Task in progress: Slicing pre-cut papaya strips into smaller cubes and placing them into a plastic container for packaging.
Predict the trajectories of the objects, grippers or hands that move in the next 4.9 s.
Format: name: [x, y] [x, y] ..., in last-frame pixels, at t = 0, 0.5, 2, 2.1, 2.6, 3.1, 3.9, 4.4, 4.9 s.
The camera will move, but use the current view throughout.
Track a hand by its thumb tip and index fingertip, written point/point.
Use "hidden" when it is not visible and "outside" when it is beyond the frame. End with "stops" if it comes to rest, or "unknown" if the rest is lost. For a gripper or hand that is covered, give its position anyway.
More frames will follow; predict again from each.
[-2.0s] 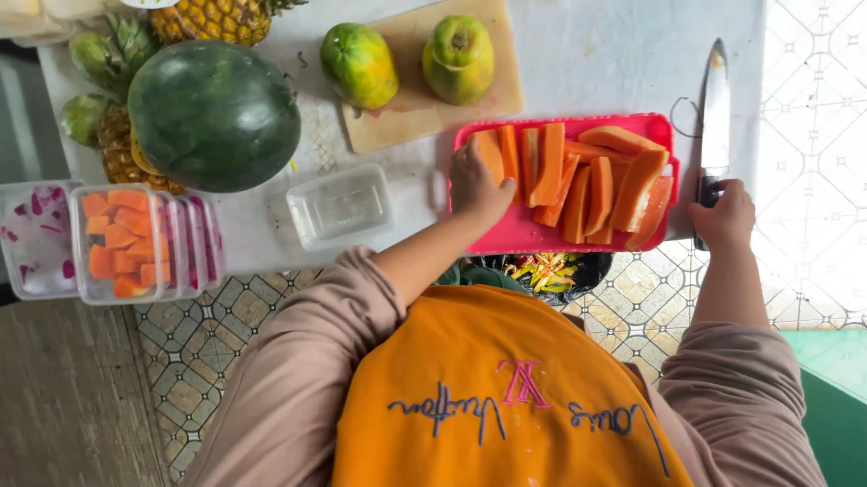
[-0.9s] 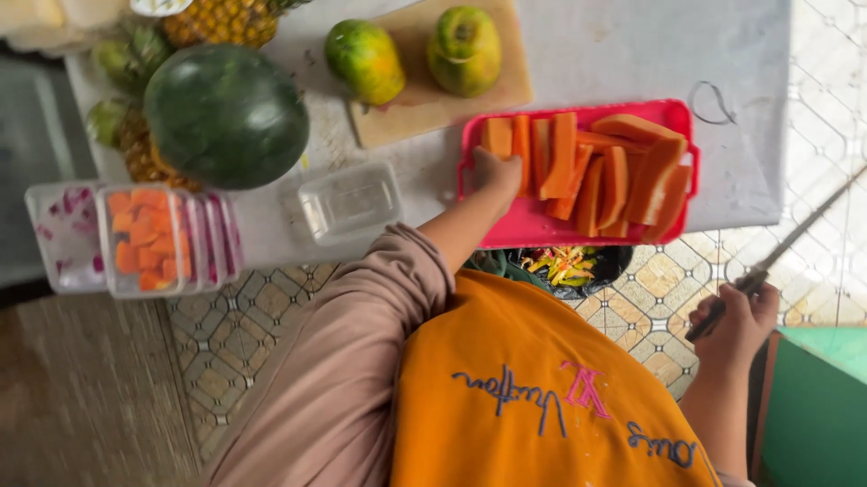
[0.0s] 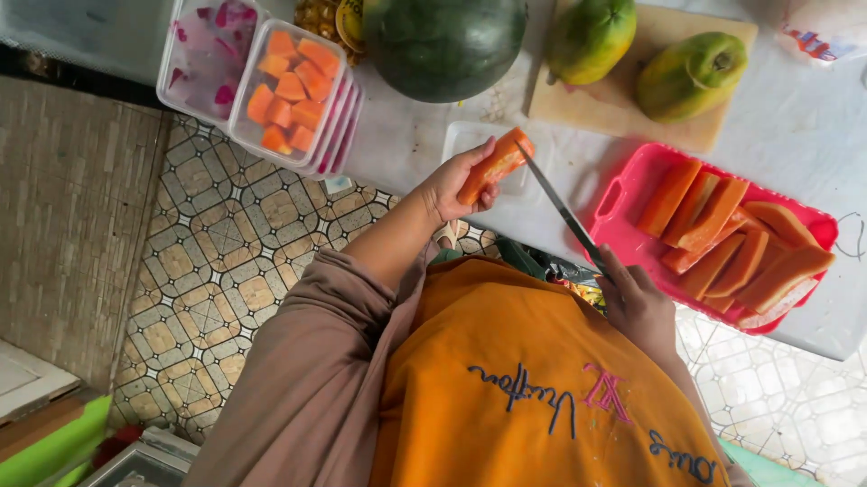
large kitchen knife with black handle: [569, 216] [545, 214] [520, 218] [519, 220] [519, 220] [521, 229] [653, 287] [711, 405] [752, 378]
peeled papaya strip: [494, 166] [487, 166] [471, 174] [471, 174] [477, 169] [484, 169] hidden hidden hidden
left hand: [496, 136]/[507, 163] [486, 141]/[495, 167] [472, 148]/[474, 172] [473, 149]/[474, 171] [475, 145]/[477, 169] [477, 138]/[484, 171] [579, 184]/[594, 160] [687, 198]/[666, 172] [671, 223]/[666, 192]
right hand: [603, 279]/[602, 251] [583, 282]/[580, 253] [552, 287]/[550, 253] [550, 287]/[548, 253] [554, 292]/[551, 257] [547, 288]/[545, 250] [638, 344]/[649, 337] [667, 438]/[675, 433] [711, 416]/[707, 415]

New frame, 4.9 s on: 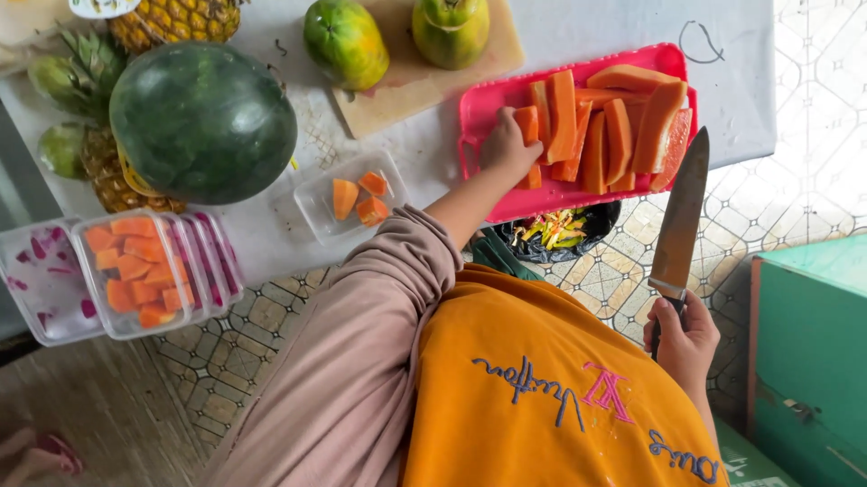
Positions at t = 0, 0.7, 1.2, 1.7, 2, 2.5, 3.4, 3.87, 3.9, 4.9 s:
large kitchen knife with black handle: [676, 243] [667, 233] [658, 228] [547, 203] [419, 228] [388, 236] [390, 227] [383, 247] [383, 247] [439, 235]
peeled papaya strip: [527, 138] [531, 126] [529, 128] [425, 170] [337, 209] [328, 218] [310, 239] [323, 229] [323, 229] [324, 215]
left hand: [538, 142]/[517, 119] [544, 127]/[521, 118] [525, 108]/[521, 106] [412, 152]/[456, 148] [344, 200]/[344, 187] [333, 217]/[332, 201] [319, 226]/[324, 211] [333, 234]/[338, 204] [333, 234]/[338, 204] [333, 228]/[337, 218]
right hand: [662, 300]/[659, 301] [656, 295]/[656, 287] [649, 295]/[647, 295] [578, 263]/[584, 241] [472, 257]/[466, 233] [447, 267]/[432, 238] [444, 260]/[431, 230] [449, 275]/[433, 250] [449, 275]/[433, 250] [489, 268]/[480, 239]

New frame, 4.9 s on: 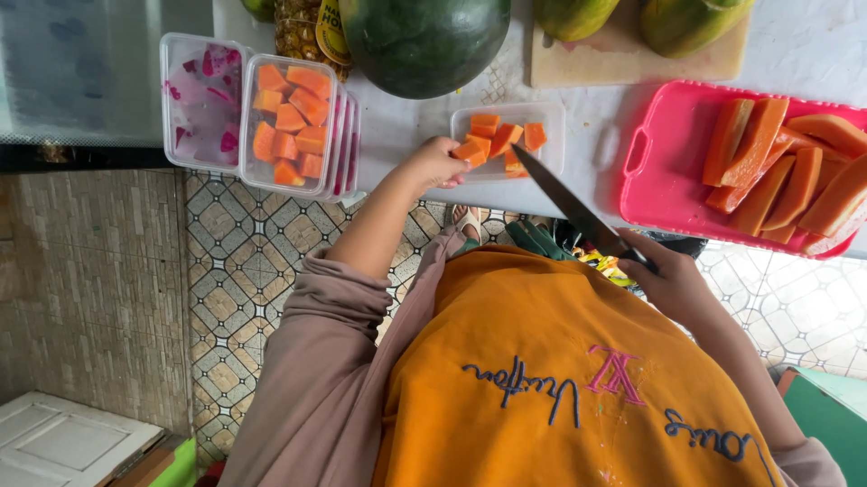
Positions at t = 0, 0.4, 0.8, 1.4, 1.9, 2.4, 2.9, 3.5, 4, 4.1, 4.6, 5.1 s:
large kitchen knife with black handle: [580, 214] [649, 215] [770, 287] [818, 329] [826, 314] [825, 300] [837, 288] [765, 251] [588, 210] [577, 213] [567, 229] [569, 228]
peeled papaya strip: [726, 141] [726, 141] [726, 141] [705, 115] [673, 114] [694, 152] [726, 175] [683, 165] [511, 164] [504, 169] [505, 178] [489, 175]
left hand: [470, 168]/[472, 161] [487, 139]/[487, 113] [698, 168]/[694, 138] [713, 131]/[692, 103] [663, 118]/[675, 82] [720, 119]/[706, 130] [735, 134]/[762, 168] [705, 141]/[711, 164] [516, 140]/[515, 164] [516, 141]/[516, 166] [513, 157]/[515, 177] [505, 148]/[505, 171]
right hand: [623, 264]/[620, 233] [666, 281]/[678, 255] [737, 349]/[756, 330] [777, 381]/[797, 367] [791, 369]/[807, 355] [795, 360]/[803, 343] [806, 359]/[822, 338] [765, 324]/[792, 293] [637, 280]/[634, 245] [626, 280]/[620, 245] [598, 288]/[593, 255] [606, 280]/[602, 246]

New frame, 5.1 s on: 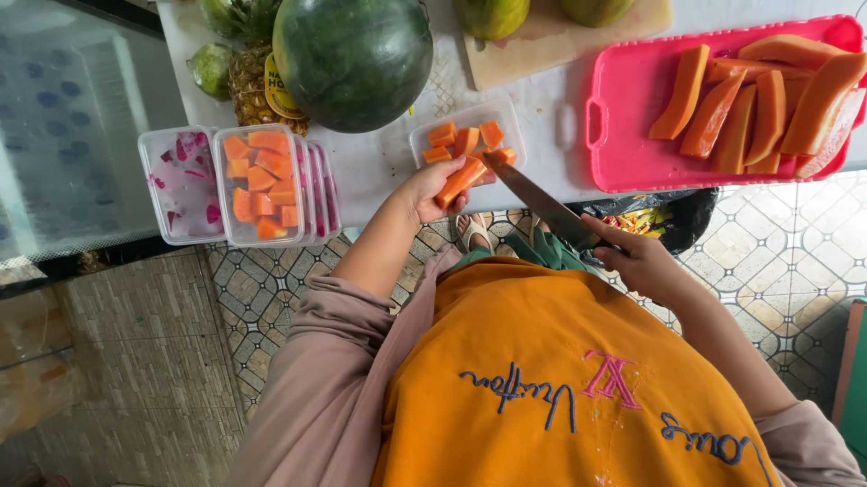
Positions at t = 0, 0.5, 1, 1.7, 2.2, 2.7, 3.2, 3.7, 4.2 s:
large kitchen knife with black handle: [551, 211] [547, 211] [528, 199] [526, 214] [610, 208] [613, 200] [611, 194] [630, 188] [666, 92]
peeled papaya strip: [461, 181] [442, 171] [459, 160] [460, 164] [428, 146] hidden hidden hidden hidden
left hand: [468, 152]/[477, 173] [445, 137]/[455, 159] [463, 131]/[472, 154] [459, 143]/[471, 161] [435, 151]/[439, 137] [447, 194]/[445, 161] [434, 201]/[441, 178] [427, 178]/[441, 158] [428, 177]/[423, 155]
right hand: [601, 252]/[588, 221] [593, 253]/[582, 220] [591, 254]/[576, 223] [584, 260]/[564, 223] [650, 270]/[647, 229] [650, 263]/[649, 222] [650, 257]/[648, 214] [661, 250]/[662, 209] [637, 186]/[651, 136]

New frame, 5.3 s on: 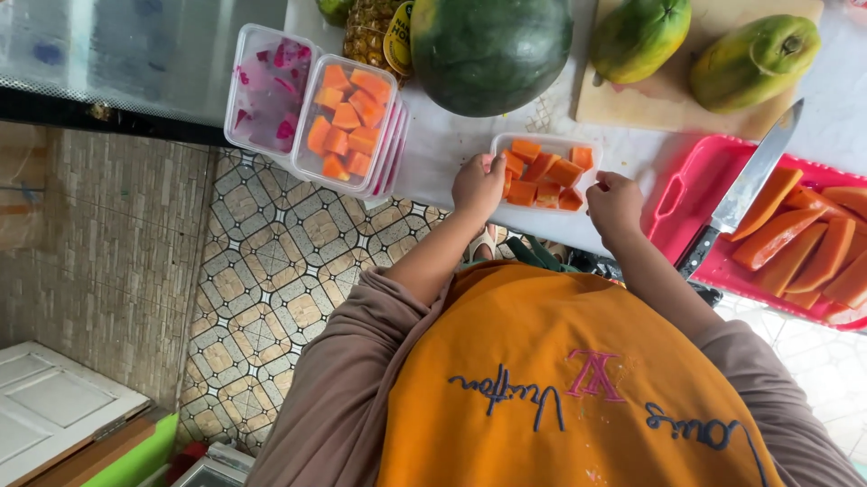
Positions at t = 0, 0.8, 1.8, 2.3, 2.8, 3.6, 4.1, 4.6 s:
clear plastic container: [545, 173] [534, 175] [621, 197] [596, 181] stops
clear plastic lid: hidden hidden hidden outside outside outside [587, 173] [714, 182]
left hand: [505, 153]/[497, 162] [499, 151]/[485, 162] [596, 144]/[587, 151] [612, 149]/[581, 119] [535, 159]/[517, 139] [535, 176]/[531, 150] [519, 150]/[523, 147] [562, 177]/[566, 166]
right hand: [596, 192]/[599, 178] [591, 185]/[590, 171] [659, 242]/[668, 225] [866, 177]/outside outside outside [560, 233]/[584, 171] [668, 226]/[731, 183]

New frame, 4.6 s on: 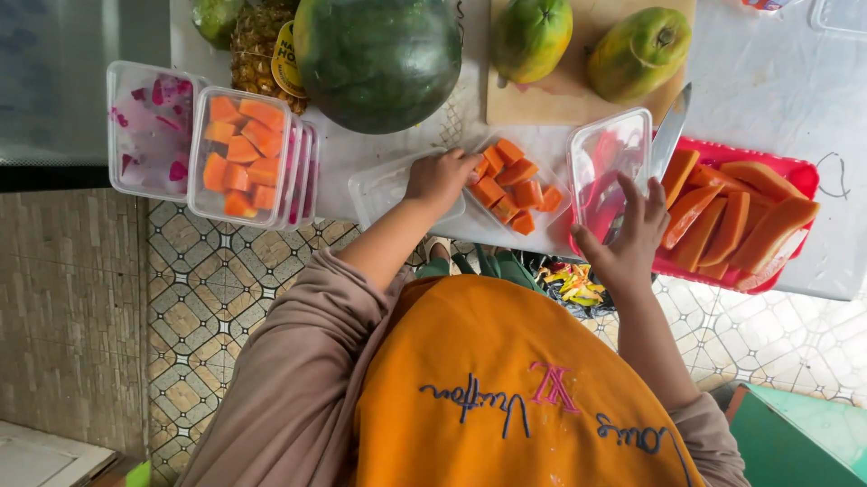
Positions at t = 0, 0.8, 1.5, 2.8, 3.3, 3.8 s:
clear plastic lid: [610, 173] [497, 176] [625, 182] [514, 184] stops
left hand: [478, 179]/[481, 167] [461, 150]/[456, 138] [501, 190]/[487, 163] [470, 162]/[474, 154] [488, 149]/[493, 144] [522, 122]/[501, 133]
right hand: [569, 223]/[621, 174] [485, 231]/[494, 174] [585, 227]/[636, 182] [498, 237]/[519, 178] [493, 228]/[522, 175] [486, 218]/[518, 168]

